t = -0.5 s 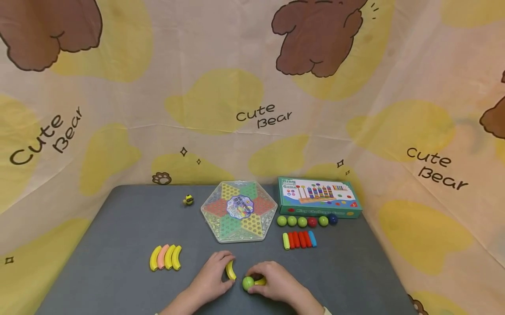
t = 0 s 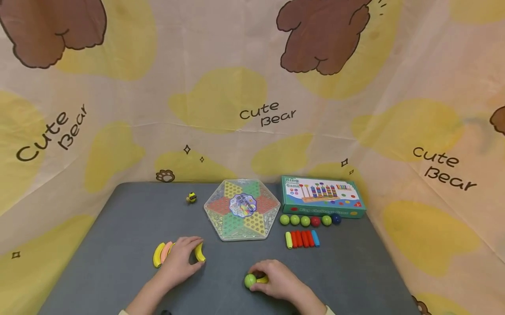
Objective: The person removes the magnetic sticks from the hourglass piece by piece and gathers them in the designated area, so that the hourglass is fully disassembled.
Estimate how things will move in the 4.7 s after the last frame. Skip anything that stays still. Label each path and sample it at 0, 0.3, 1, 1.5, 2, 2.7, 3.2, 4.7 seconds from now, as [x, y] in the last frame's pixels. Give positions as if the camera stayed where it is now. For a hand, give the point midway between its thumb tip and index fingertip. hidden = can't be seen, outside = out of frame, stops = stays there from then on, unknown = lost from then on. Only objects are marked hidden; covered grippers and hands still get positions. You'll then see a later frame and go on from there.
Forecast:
yellow curved magnetic stick: [199, 253] [192, 254] [188, 254] stops
yellow curved magnetic stick: [262, 280] [262, 280] [262, 278] [257, 276] [253, 275] [249, 278] [249, 280] [190, 249]
green magnetic ball: [250, 280] [250, 280] [251, 276] [260, 267] [263, 259] [261, 264] [267, 257] [266, 256]
left hand: [201, 253] [192, 253] [192, 254] [199, 253] [234, 266] [251, 284] [253, 285] [192, 250]
right hand: [245, 284] [245, 283] [244, 276] [251, 268] [256, 262] [256, 268] [262, 260] [261, 260]

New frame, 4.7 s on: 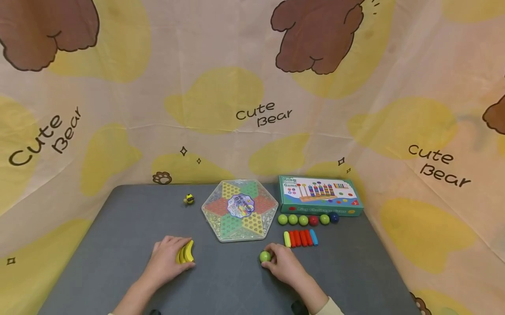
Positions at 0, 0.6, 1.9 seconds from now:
green magnetic ball: [265, 256] [265, 257] [338, 216]
left hand: [190, 252] [195, 253] [215, 273]
right hand: [260, 261] [260, 260] [336, 215]

